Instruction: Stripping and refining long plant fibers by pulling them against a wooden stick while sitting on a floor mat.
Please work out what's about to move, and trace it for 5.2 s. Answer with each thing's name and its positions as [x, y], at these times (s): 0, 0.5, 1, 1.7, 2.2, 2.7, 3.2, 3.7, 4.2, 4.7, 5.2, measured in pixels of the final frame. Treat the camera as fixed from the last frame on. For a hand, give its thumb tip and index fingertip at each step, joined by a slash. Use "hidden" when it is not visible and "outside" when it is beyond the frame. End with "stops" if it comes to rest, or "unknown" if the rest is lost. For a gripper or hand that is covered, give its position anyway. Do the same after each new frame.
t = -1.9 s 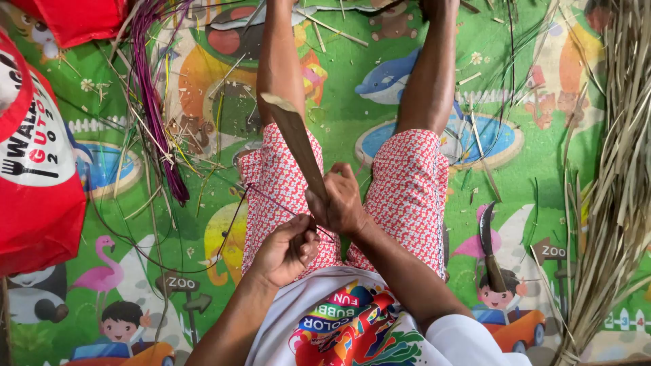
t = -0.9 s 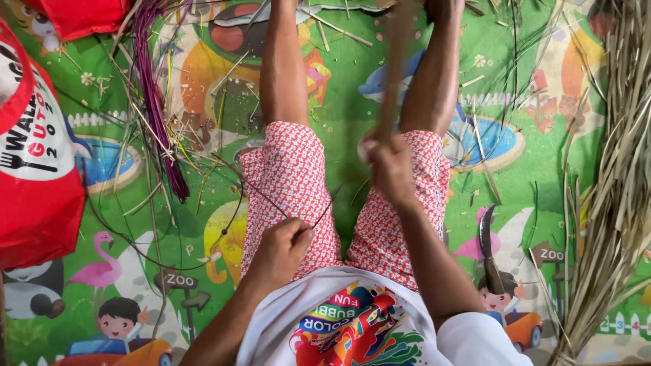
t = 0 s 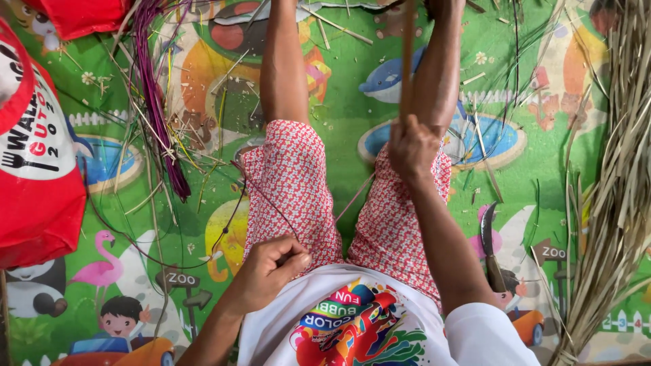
flat wooden stick: [408, 66] [385, 91] [316, 136] [346, 146] [352, 172] [403, 204] [411, 219] [464, 212] [473, 206] [508, 196] [519, 199]
thin purple fiber strand: [285, 219] [293, 187] [303, 206] [295, 205] [305, 216] [295, 225] [302, 228] [315, 233] [321, 235] [324, 226] [316, 222]
left hand: [306, 261]/[306, 271] [305, 216]/[313, 218] [271, 194]/[276, 192] [267, 199]/[272, 202] [275, 194]/[282, 192] [196, 176]/[196, 174] [189, 177]/[191, 176] [195, 181]/[197, 179] [201, 190]/[191, 191] [175, 191]/[175, 188] [151, 187]/[152, 185]
right hand: [397, 121]/[402, 129] [355, 174]/[349, 171] [323, 214]/[326, 223] [331, 209]/[337, 222] [335, 238]/[343, 251] [398, 273]/[385, 265] [419, 282]/[414, 279] [454, 288]/[443, 276] [459, 282]/[451, 276] [488, 262]/[485, 262] [480, 251]/[479, 248]

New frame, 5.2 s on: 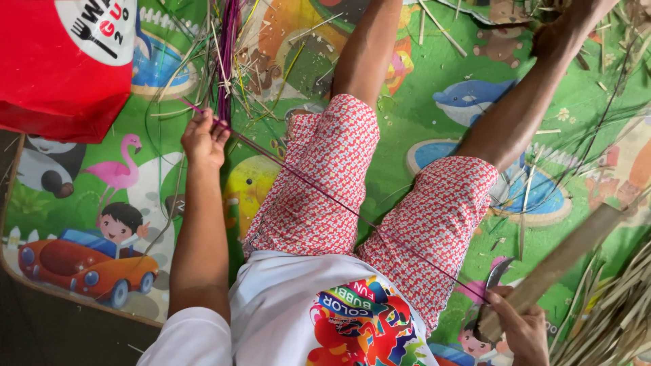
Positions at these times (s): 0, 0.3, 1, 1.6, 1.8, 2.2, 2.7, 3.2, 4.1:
flat wooden stick: [554, 266] [450, 246] [650, 243] [586, 228] [600, 224] [508, 162] [369, 101] [369, 104] [635, 313]
thin purple fiber strand: [351, 210] [313, 213] hidden hidden hidden hidden hidden hidden hidden
tied bundle of purple fibers: [227, 49] [227, 49] [227, 49] [227, 49] [227, 49] [221, 55] [295, 71] [295, 73] [239, 36]
left hand: [206, 113]/[208, 112] [168, 118]/[169, 122] [168, 127]/[173, 127] [218, 129]/[214, 128] [210, 135]/[209, 134] [228, 112]/[224, 114] [320, 135]/[315, 139] [326, 134]/[319, 140] [254, 60]/[219, 62]
right hand: [494, 300]/[492, 296] [452, 297]/[464, 303] [640, 218]/[634, 213] [550, 223]/[540, 228] [564, 225]/[548, 215] [433, 195]/[438, 198] [325, 166]/[333, 159] [324, 161]/[329, 160] outside

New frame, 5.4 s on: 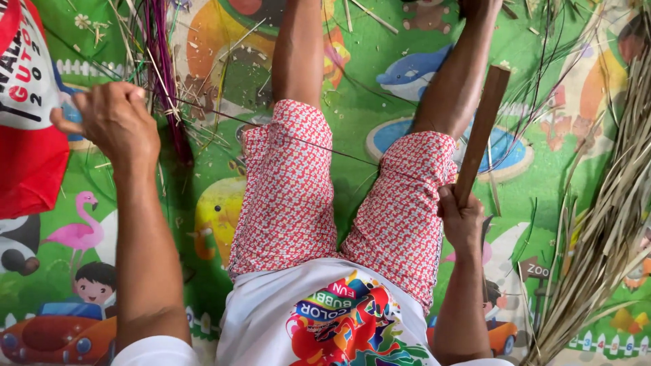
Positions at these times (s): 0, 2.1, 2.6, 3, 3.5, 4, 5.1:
flat wooden stick: [480, 137] hidden [363, 107] [307, 117] [373, 72] [285, 116] [266, 152]
thin purple fiber strand: [305, 142] [357, 184] [330, 188] [322, 189] [346, 181] [314, 201] [305, 217]
left hand: [135, 87]/[137, 92] [241, 150]/[238, 155] [335, 190]/[326, 195] [322, 202]/[320, 205] [316, 221]/[305, 233] [317, 207]/[311, 217] [300, 208]/[302, 222]

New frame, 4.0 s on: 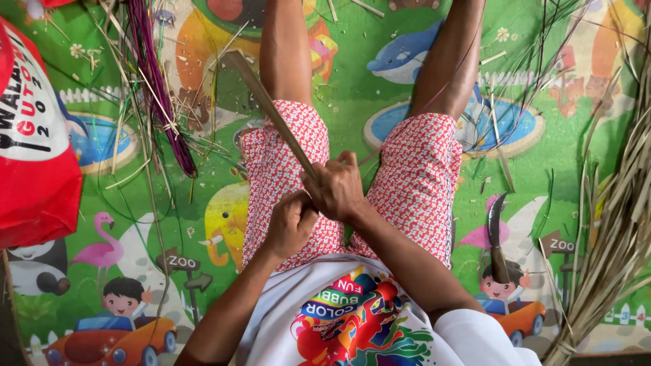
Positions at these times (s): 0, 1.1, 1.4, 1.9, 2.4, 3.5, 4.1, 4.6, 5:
flat wooden stick: [275, 120] [258, 158] [303, 95] [373, 61] [258, 122] [299, 93] [336, 69] [305, 83] [390, 59]
thin purple fiber strand: [313, 201] [306, 218] [323, 201] [329, 198] [359, 152] [317, 191] [317, 191] [323, 200] [339, 171]
left hand: [316, 207]/[311, 218] [302, 209]/[305, 223] [305, 207]/[300, 224] [304, 227]/[301, 241] [306, 222]/[303, 230] [313, 197]/[317, 202] [298, 209]/[300, 213] [309, 217]/[311, 224] [288, 223]/[292, 232]
right hand: [304, 175]/[317, 180] [293, 194]/[306, 195] [319, 153]/[330, 162] [354, 122]/[360, 132] [295, 177]/[308, 178] [319, 153]/[330, 160] [340, 142]/[343, 149] [327, 144]/[330, 142] [387, 111]/[388, 120]

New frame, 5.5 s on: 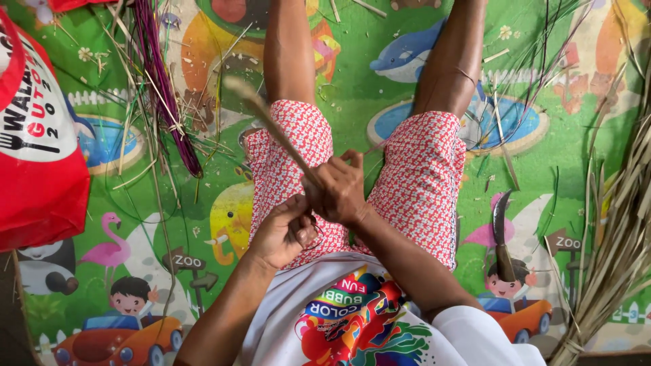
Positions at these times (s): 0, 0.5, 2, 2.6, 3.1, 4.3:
flat wooden stick: [277, 137] [435, 48] [295, 102] [372, 61] [288, 109] [385, 57]
thin purple fiber strand: [311, 208] [346, 180] [314, 189] [337, 187] [320, 200] [353, 174]
left hand: [304, 204]/[306, 207] [294, 239]/[296, 242] [311, 191]/[319, 188] [305, 225]/[309, 226] [313, 211]/[317, 214] [300, 239]/[303, 243]
right hand: [307, 178]/[315, 177] [405, 97]/[412, 113] [317, 155]/[324, 159] [375, 118]/[379, 125] [315, 158]/[327, 165] [379, 107]/[387, 114]

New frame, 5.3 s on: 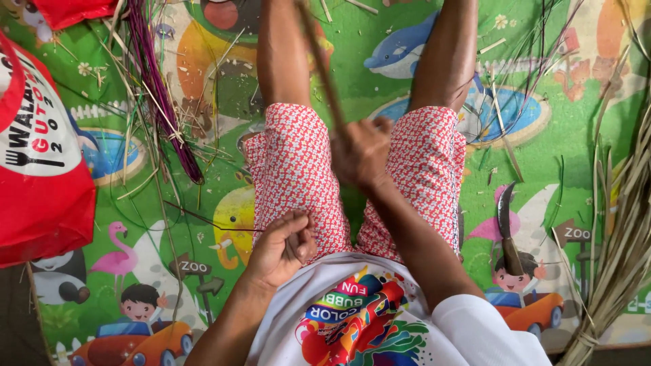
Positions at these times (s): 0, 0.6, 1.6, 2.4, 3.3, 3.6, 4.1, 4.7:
flat wooden stick: [322, 71] [252, 127] [351, 69] [324, 96] [523, 39] [435, 58] [263, 183] [408, 56]
thin purple fiber strand: [270, 230] [295, 209] [313, 178] [285, 199] [245, 238] [281, 199] [252, 227] [274, 195]
left hand: [302, 219]/[304, 218] [301, 212]/[305, 216] [325, 175]/[329, 157] [338, 192]/[342, 191] [243, 278]/[248, 276] [281, 214]/[289, 214] [302, 207]/[309, 211] [305, 225]/[309, 225]
right hand: [333, 132]/[344, 140] [300, 187]/[305, 183] [367, 131]/[370, 133] [343, 150]/[351, 151] [504, 75]/[495, 92] [407, 131]/[393, 129] [309, 206]/[303, 200] [371, 110]/[362, 123]

